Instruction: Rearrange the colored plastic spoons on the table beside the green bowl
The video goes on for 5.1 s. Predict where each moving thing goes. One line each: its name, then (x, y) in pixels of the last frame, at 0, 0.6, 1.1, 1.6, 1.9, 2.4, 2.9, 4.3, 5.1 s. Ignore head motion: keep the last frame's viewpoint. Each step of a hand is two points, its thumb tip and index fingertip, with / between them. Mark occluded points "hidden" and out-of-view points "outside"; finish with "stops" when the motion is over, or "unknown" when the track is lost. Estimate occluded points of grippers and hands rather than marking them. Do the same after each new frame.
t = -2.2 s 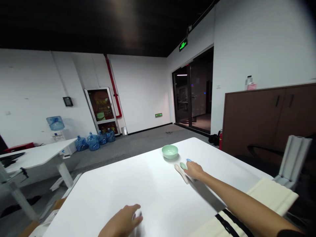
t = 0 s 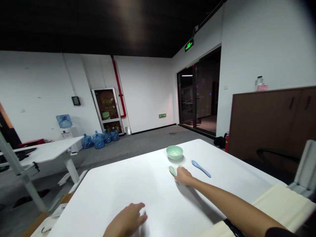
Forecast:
beige plastic spoon: (180, 167) (180, 167) (180, 167) (185, 170) (177, 158) (173, 151) hidden (177, 156) (177, 156)
right hand: (177, 179)/(179, 176) (175, 176)/(178, 176) (184, 171)/(187, 169) (190, 179)/(188, 174) (182, 162)/(183, 162) (175, 152)/(178, 151) (175, 153)/(178, 153) (183, 169)/(184, 165) (182, 169)/(184, 166)

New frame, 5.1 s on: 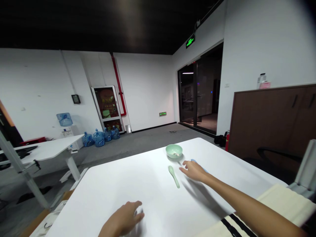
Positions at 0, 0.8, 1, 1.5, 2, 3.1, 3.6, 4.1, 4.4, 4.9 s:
beige plastic spoon: (176, 155) (176, 154) (175, 153) hidden hidden hidden (184, 148) (198, 158) (202, 160) (204, 163)
right hand: (181, 168)/(183, 165) (178, 153)/(182, 155) (176, 151)/(180, 154) (173, 152)/(176, 156) (174, 153)/(176, 156) unknown

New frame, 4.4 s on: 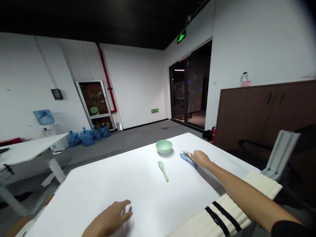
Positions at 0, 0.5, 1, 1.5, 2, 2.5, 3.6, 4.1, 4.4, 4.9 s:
blue plastic spoon: (188, 161) (188, 161) (188, 161) (186, 158) hidden hidden (179, 163) stops
right hand: (190, 154)/(195, 159) (197, 163)/(198, 164) (196, 162)/(197, 162) (189, 163)/(191, 163) unknown

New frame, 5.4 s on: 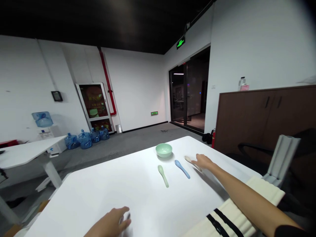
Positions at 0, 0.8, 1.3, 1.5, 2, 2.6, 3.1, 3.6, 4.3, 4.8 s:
beige plastic spoon: (192, 163) (191, 161) (179, 148) (170, 147) (161, 150) (162, 150) (163, 151) (165, 152) (167, 153) (167, 153)
right hand: (193, 162)/(198, 161) (197, 167)/(197, 165) (186, 152)/(188, 156) (178, 150)/(181, 154) (168, 151)/(170, 154) (168, 152)/(170, 154) (168, 152)/(170, 154) (166, 152)/(169, 153) (177, 163)/(178, 157) (177, 166)/(177, 158)

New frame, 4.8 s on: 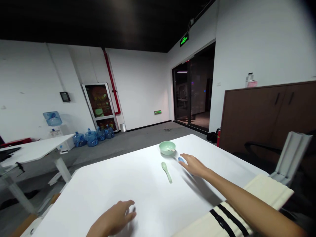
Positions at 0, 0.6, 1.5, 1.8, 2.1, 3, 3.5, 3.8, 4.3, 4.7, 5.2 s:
right hand: (180, 162)/(179, 155) (180, 163)/(179, 158) (180, 163)/(179, 159) (180, 163)/(179, 159) (180, 163)/(179, 160) (180, 163)/(179, 160) (180, 163)/(180, 161) (180, 162)/(181, 160) (176, 154)/(177, 153) (169, 150)/(172, 151) (170, 151)/(171, 150)

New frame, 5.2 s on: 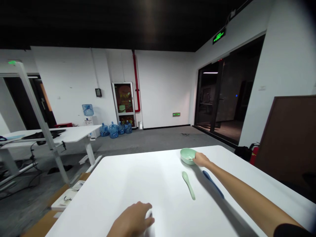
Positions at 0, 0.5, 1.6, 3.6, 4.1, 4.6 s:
green plastic spoon: (189, 184) (189, 184) (189, 184) (185, 180) (204, 166) (219, 174)
beige plastic spoon: (191, 158) (194, 160) (198, 183) (204, 188) stops
right hand: (194, 160)/(195, 160) (199, 163)/(203, 167) (202, 193)/(203, 189) (190, 191)/(189, 186) (213, 174)/(216, 177) (228, 181)/(230, 181)

